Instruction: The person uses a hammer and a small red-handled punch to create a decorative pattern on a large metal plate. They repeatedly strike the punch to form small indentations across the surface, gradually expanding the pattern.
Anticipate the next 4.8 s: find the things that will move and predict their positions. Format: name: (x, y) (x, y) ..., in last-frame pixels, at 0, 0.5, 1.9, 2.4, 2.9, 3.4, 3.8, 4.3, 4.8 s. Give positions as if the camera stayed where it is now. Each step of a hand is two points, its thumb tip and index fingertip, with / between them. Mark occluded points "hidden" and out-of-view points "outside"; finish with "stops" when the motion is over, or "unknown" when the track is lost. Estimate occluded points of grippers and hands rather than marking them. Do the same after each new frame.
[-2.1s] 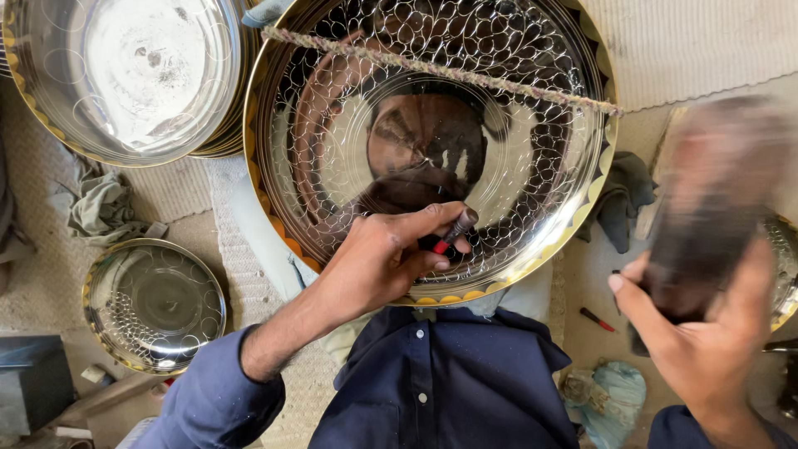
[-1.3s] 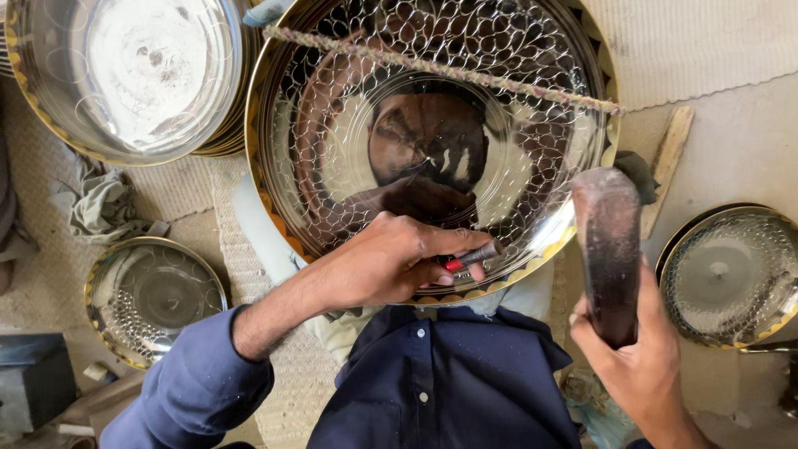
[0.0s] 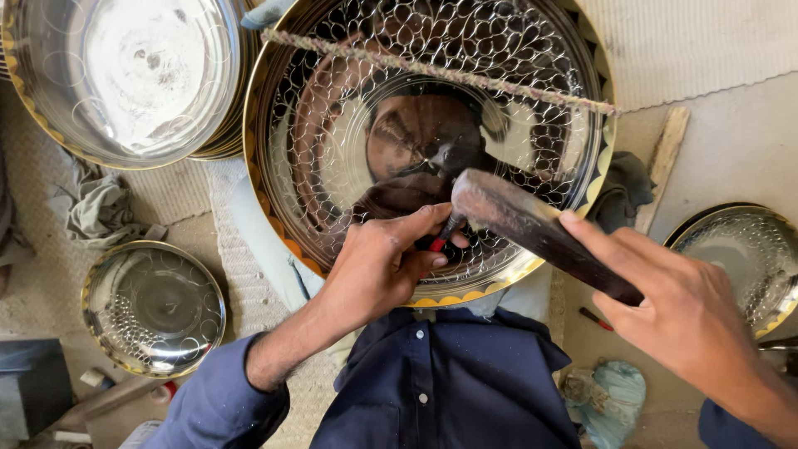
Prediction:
dark wooden mallet: (549, 239) (559, 238) (564, 206) (645, 311) (666, 317) (558, 269) (614, 268) (629, 290) (661, 260)
red-handled metal punch: (445, 232) (431, 224) (433, 223) (427, 187) (477, 241) (473, 246) (480, 249) (455, 190) (466, 189)
left hand: (435, 257)/(456, 205) (420, 256)/(443, 203) (418, 258)/(437, 206) (427, 225)/(432, 174) (456, 255)/(505, 227) (454, 257)/(501, 232) (459, 265)/(504, 234) (448, 207)/(469, 172) (466, 214)/(466, 166)
right hand: (588, 293)/(577, 207) (589, 291)/(597, 220) (588, 276)/(603, 185) (551, 293)/(621, 264) (576, 325)/(677, 308) (576, 314)/(626, 278) (576, 309)/(631, 268) (562, 308)/(634, 283) (567, 284)/(602, 278)

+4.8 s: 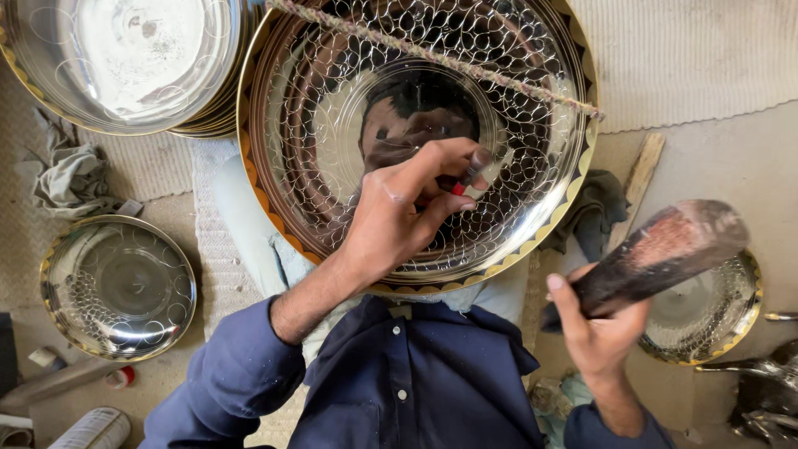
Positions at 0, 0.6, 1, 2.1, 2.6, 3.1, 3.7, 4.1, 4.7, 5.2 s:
dark wooden mallet: (646, 262) (605, 194) (603, 140) (606, 237) (647, 304) (601, 276) (607, 240) (576, 199) (557, 166) (625, 236)
red-handled metal punch: (469, 175) (483, 180) (466, 171) (512, 209) (520, 244) (516, 202) (511, 211) (475, 189) (437, 184) (505, 220)
left hand: (466, 200)/(471, 150) (467, 199)/(489, 151) (458, 191)/(471, 142) (487, 221)/(540, 186) (476, 231)/(557, 234) (487, 217)/(535, 183) (484, 222)/(544, 189) (456, 196)/(489, 157) (443, 197)/(438, 153) (480, 230)/(523, 201)
right hand: (555, 281)/(589, 277) (644, 235)/(680, 190) (638, 216)/(637, 127) (613, 285)/(656, 221) (588, 306)/(678, 296) (564, 297)/(633, 280) (603, 283)/(671, 233) (622, 244)/(656, 176) (646, 210)/(601, 119) (602, 281)/(638, 230)

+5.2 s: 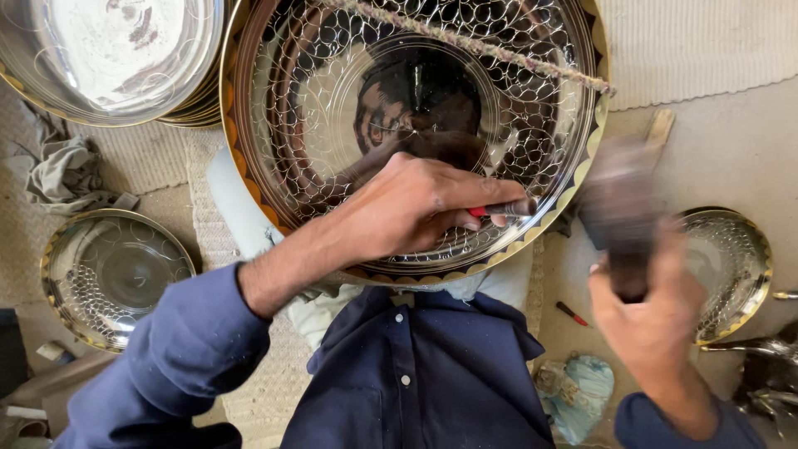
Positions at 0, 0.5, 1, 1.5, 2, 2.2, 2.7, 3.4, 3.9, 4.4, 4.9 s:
dark wooden mallet: (623, 222) (577, 286) (603, 232) (682, 188) (543, 165) (518, 145) (537, 135) (579, 214) (586, 276) (584, 219) (620, 158)
red-handled metal punch: (499, 210) (498, 255) (487, 192) (488, 191) (437, 181) (415, 176) (416, 171) (487, 205) (489, 249) (464, 185) (449, 183)
left hand: (473, 221)/(517, 189) (464, 252)/(530, 255) (467, 211)/(512, 167) (447, 205)/(498, 165) (418, 193)/(444, 142) (420, 190)/(412, 139) (425, 192)/(415, 149) (458, 221)/(506, 185) (459, 253)/(523, 247) (452, 201)/(482, 159) (433, 189)/(465, 155)
right hand: (600, 269)/(637, 216) (557, 284)/(615, 270) (594, 267)/(659, 245) (598, 244)/(667, 185) (618, 215)/(587, 140) (623, 198)/(546, 118) (630, 178)/(583, 91) (586, 261)/(617, 203) (542, 288)/(594, 260) (583, 254)/(629, 225) (593, 221)/(658, 147)

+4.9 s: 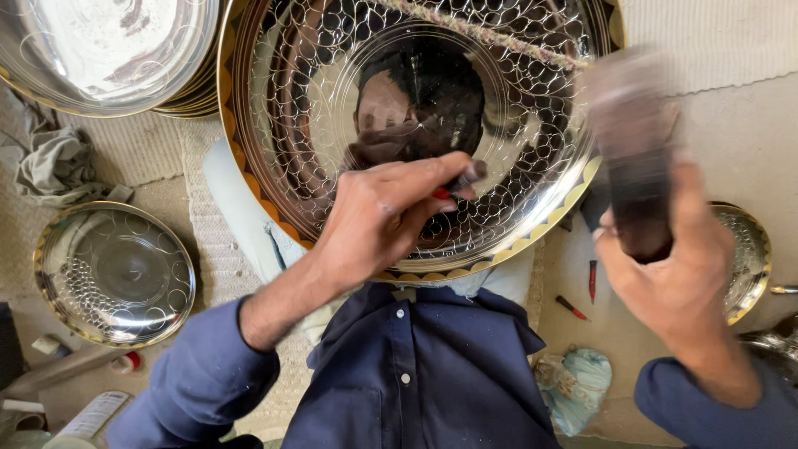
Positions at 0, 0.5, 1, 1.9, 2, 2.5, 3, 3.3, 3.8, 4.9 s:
dark wooden mallet: (633, 160) (508, 153) (474, 120) (538, 155) (553, 143) (535, 121) (537, 122) (633, 123) (568, 230) (606, 333)
red-handled metal punch: (456, 183) (408, 182) (372, 182) (407, 180) (400, 177) (400, 181) (405, 183) (424, 197) (473, 221) (508, 230)
left hand: (439, 189)/(474, 154) (409, 196)/(411, 145) (394, 194)/(364, 166) (413, 203)/(409, 160) (410, 198)/(404, 155) (410, 200)/(402, 158) (417, 202)/(404, 167) (422, 214)/(429, 178) (452, 236)/(495, 200) (481, 249)/(533, 220)
right hand: (603, 224)/(675, 149) (597, 203)/(543, 117) (611, 176)/(506, 85) (628, 204)/(578, 122) (628, 197)/(605, 117) (599, 195)/(558, 93) (627, 186)/(587, 86) (607, 213)/(632, 128) (575, 283)/(613, 218) (527, 293)/(615, 280)

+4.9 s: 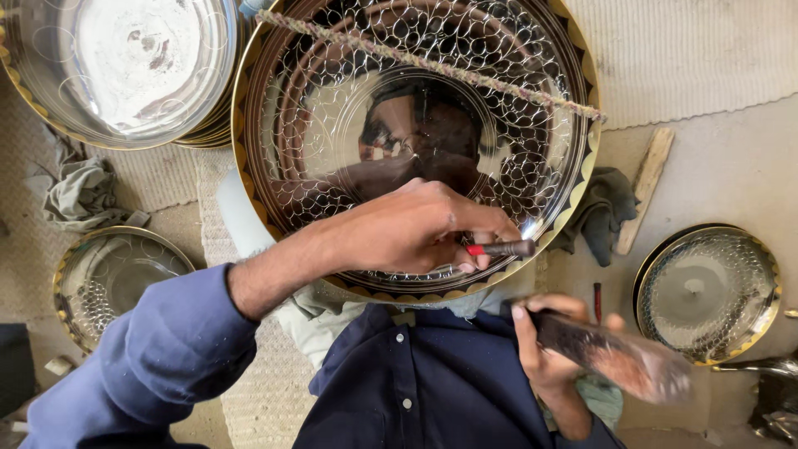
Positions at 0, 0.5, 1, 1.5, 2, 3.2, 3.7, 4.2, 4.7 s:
dark wooden mallet: (601, 350) (666, 376) (569, 313) (581, 226) (593, 112) (642, 302) (687, 340) (612, 271) (531, 190)
red-handled metal punch: (499, 249) (486, 276) (482, 275) (396, 211) (396, 211) (485, 274) (493, 268) (486, 257) (396, 213)
left hand: (473, 267)/(521, 239) (456, 276)/(515, 273) (450, 281)/(515, 268) (417, 230)/(391, 190) (411, 226)/(387, 188) (447, 275)/(508, 260) (440, 266)/(513, 257) (444, 264)/(500, 246) (416, 229)/(389, 194)
right hand: (523, 310)/(608, 297) (561, 335)/(592, 328) (550, 321)/(593, 317) (562, 273)/(616, 222) (592, 210)/(580, 158) (568, 320)/(626, 290) (590, 326)/(672, 311) (580, 316)/(621, 263) (614, 236)/(589, 174)

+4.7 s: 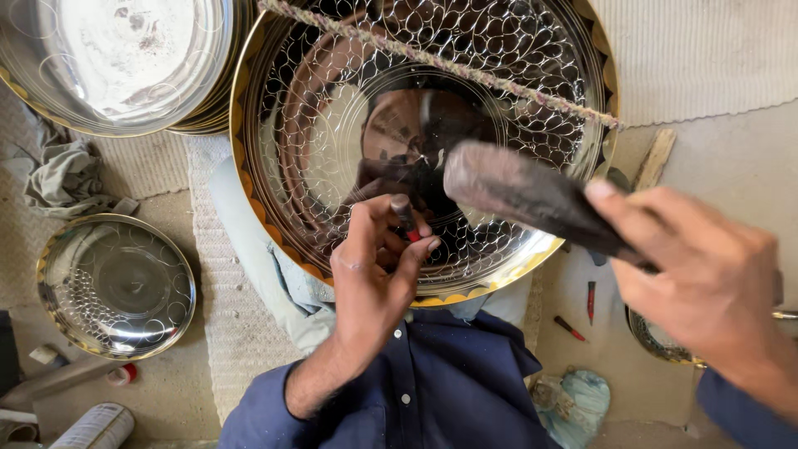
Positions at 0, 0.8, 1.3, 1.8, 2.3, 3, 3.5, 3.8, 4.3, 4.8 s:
dark wooden mallet: (546, 202) (560, 196) (655, 256) (633, 305) (638, 180) (576, 288) (679, 390) (606, 319) (538, 247) (507, 193)
red-handled metal punch: (407, 221) (447, 219) (503, 262) (465, 201) (407, 256) (462, 258) (477, 290) (475, 280) (446, 241) (386, 218)
left hand: (427, 238)/(400, 202) (446, 247)/(446, 204) (468, 275)/(520, 249) (459, 233)/(475, 184) (384, 241)/(398, 232) (439, 276)/(485, 241) (442, 285)/(507, 285) (448, 282)/(511, 271) (422, 255)/(464, 209) (405, 232)/(374, 197)
right hand: (628, 251)/(610, 191) (649, 254)/(588, 164) (603, 316)/(641, 256) (557, 310)/(613, 291) (553, 237)/(625, 207) (516, 323)/(553, 301) (571, 353)/(677, 360) (549, 340)/(612, 316) (580, 300)/(605, 240) (586, 240)/(553, 180)

